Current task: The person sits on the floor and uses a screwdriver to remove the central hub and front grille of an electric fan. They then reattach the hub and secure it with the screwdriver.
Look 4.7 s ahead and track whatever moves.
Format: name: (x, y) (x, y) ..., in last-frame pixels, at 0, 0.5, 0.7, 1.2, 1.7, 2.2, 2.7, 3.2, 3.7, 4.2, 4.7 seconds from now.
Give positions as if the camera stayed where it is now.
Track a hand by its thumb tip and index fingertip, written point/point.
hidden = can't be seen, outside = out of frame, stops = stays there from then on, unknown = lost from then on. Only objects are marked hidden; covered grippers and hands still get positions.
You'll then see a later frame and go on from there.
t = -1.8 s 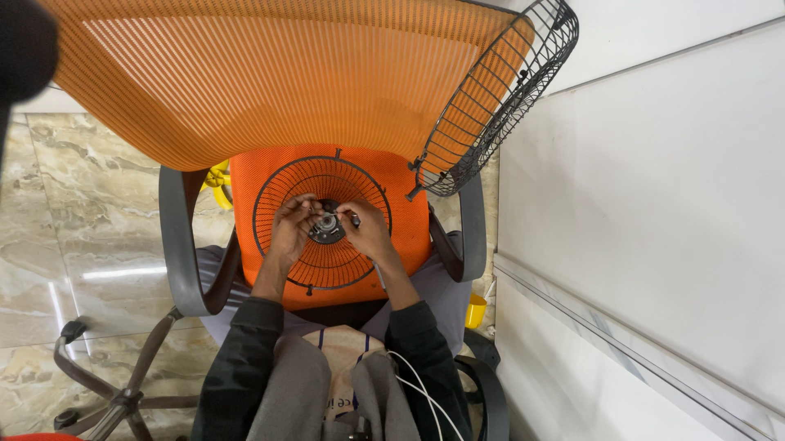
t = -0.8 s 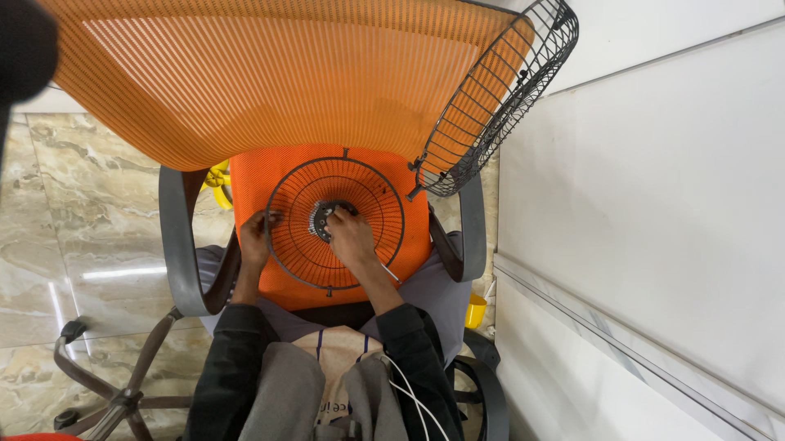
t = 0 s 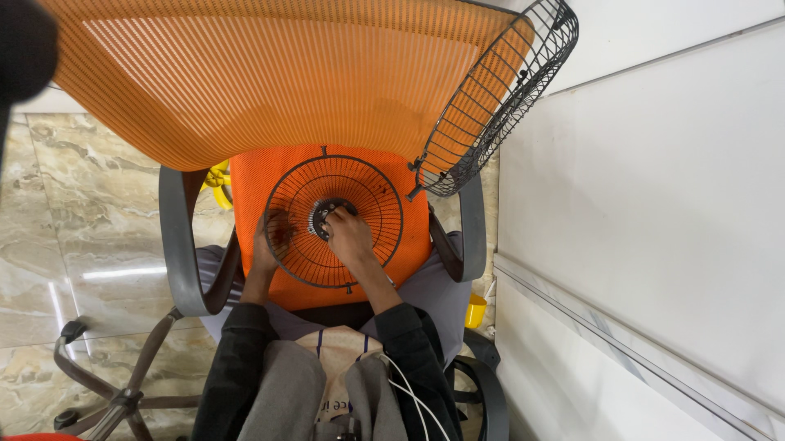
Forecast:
screwdriver with dark handle: hidden hidden hidden (383, 256) (380, 242) (380, 235) (381, 235) (380, 235) (378, 237) (381, 234) (381, 230)
left hand: (276, 217)/(283, 207) (267, 215)/(264, 203) (259, 205)/(258, 192) (262, 231)/(276, 200) (266, 224)/(286, 198) (264, 214)/(285, 193) (268, 210)/(288, 194) (276, 192)/(275, 194) (317, 225)/(323, 207) (322, 222)/(323, 213) (320, 222)/(325, 216)
right hand: (326, 226)/(332, 226) (336, 233)/(331, 219) (344, 231)/(338, 208) (341, 216)/(328, 200) (341, 215)/(329, 203) (337, 210)/(335, 210) stops

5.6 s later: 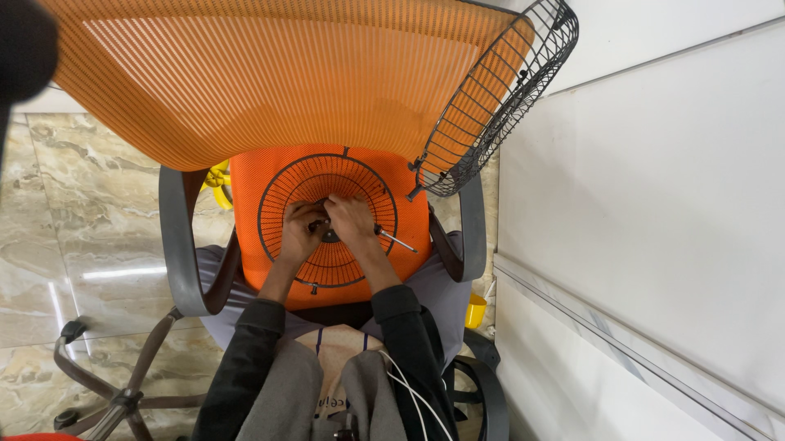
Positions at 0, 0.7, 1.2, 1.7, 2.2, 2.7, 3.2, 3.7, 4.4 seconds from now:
screwdriver with dark handle: (381, 232) (379, 234) (377, 230) (377, 231) (381, 232) (380, 232) (382, 232) (381, 230) (352, 200)
left hand: (323, 223)/(325, 216) (328, 230)/(324, 211) (320, 232)/(321, 206) (326, 239)/(321, 208) (327, 239)/(322, 206) (324, 240)/(323, 212) (324, 240)/(322, 210) (325, 249)/(323, 208) (323, 248)/(324, 206)
right hand: (337, 212)/(337, 213) (332, 212)/(333, 207) (331, 210)/(328, 207) (332, 209)/(333, 209) (335, 208)/(333, 207) (335, 210)/(337, 209) (338, 209)/(337, 209) (334, 210)/(334, 209) (348, 207)/(343, 181)

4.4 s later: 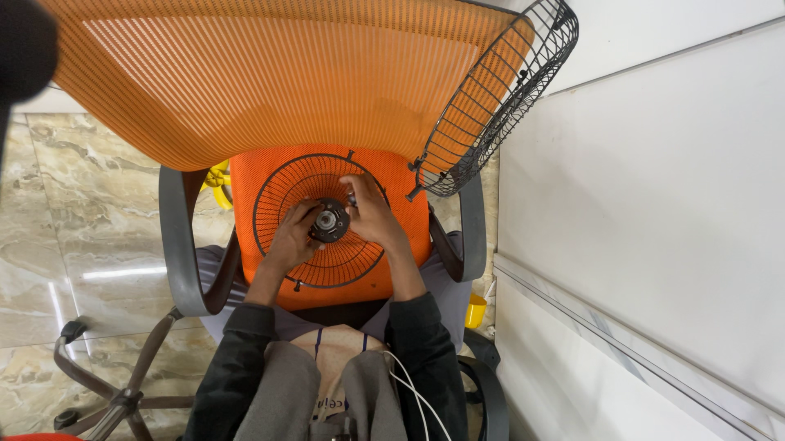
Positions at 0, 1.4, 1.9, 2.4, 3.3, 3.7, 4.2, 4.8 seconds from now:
screwdriver with dark handle: (352, 200) (341, 208) (336, 209) (318, 214) stops
left hand: (323, 249)/(324, 206) (322, 248)/(328, 206) (323, 248)/(328, 207) (324, 246)/(323, 222) stops
right hand: (348, 207)/(343, 181) (336, 214)/(343, 192) (327, 215)/(337, 194) (308, 217)/(316, 198) (299, 215)/(307, 191) (299, 207)/(305, 188) (300, 208)/(310, 184) (313, 215)/(312, 195)

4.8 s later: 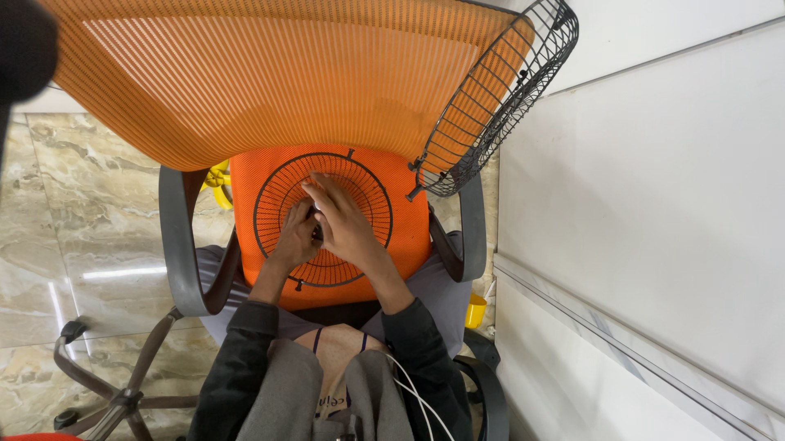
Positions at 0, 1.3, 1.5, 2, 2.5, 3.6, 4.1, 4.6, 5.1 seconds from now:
screwdriver with dark handle: (318, 214) (331, 206) (329, 207) (345, 204) (308, 219) (327, 216) (332, 213) (350, 217) (332, 223)
left hand: (322, 241)/(324, 220) (323, 245)/(326, 207) (325, 245)/(324, 209) (314, 231)/(310, 205) (242, 216)/(247, 214) (256, 212)/(269, 214) (254, 210)/(249, 207) (312, 224)/(310, 219) (307, 218)/(310, 210)
right hand: (313, 214)/(312, 194) (326, 213)/(329, 191) (314, 206)/(324, 183) (330, 208)/(345, 183) (310, 217)/(323, 203) (330, 217)/(342, 203) (329, 216)/(344, 198) (345, 221)/(368, 197) (319, 229)/(334, 208)

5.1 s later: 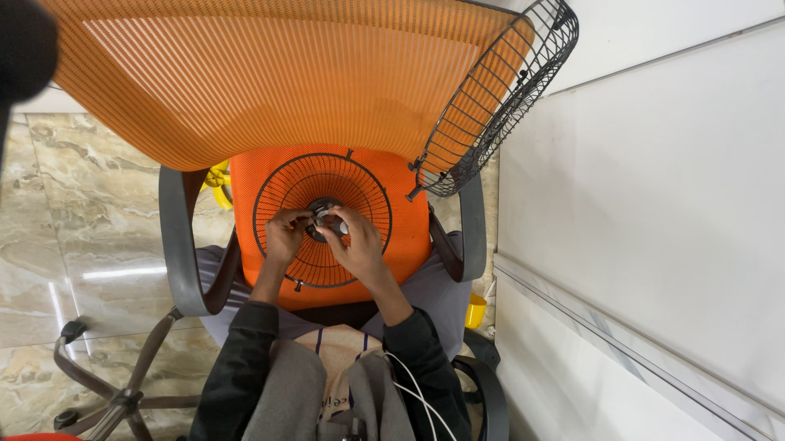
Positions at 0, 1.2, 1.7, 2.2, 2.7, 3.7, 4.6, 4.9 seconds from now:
screwdriver with dark handle: (332, 224) (312, 228) (306, 224) (305, 219) (301, 221) (317, 221) (305, 225) (307, 225)
right hand: (319, 230)/(334, 209) (298, 235)/(305, 210) (293, 234)/(297, 209) (297, 226)/(300, 203) (296, 229)/(295, 205) (300, 226)/(313, 198) (289, 232)/(294, 206) (298, 227)/(289, 201)

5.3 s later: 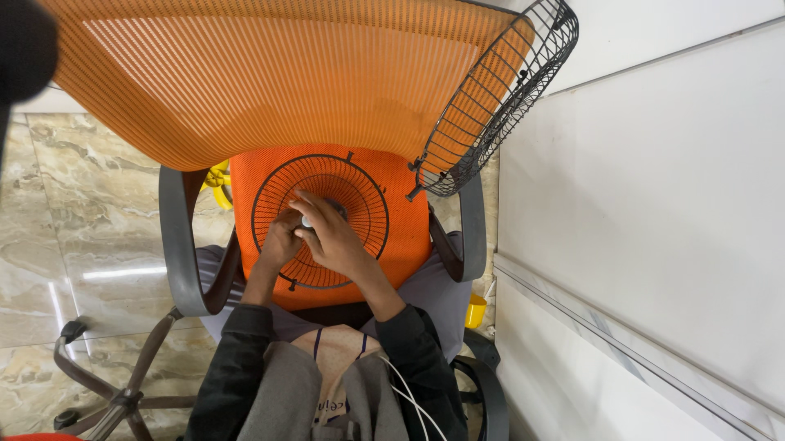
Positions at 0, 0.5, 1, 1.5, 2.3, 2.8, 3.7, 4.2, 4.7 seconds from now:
screwdriver with dark handle: (305, 222) (302, 217) (299, 220) (285, 226) (299, 225) (301, 234) (362, 208) (357, 214) (359, 222)
left hand: (303, 226)/(307, 218) (306, 222)/(309, 213) (311, 224)/(306, 203) (308, 220)/(298, 193) (304, 221)/(301, 216) (307, 222)/(307, 211) (242, 200)/(234, 187) (278, 208)/(275, 204) (252, 210)/(254, 206)
right hand: (298, 230)/(298, 208) (287, 230)/(284, 210) (280, 227)/(281, 205) (277, 227)/(279, 216) (284, 231)/(288, 216) (287, 236)/(300, 223) (359, 210)/(374, 201) (350, 217)/(366, 206) (346, 222)/(364, 211)

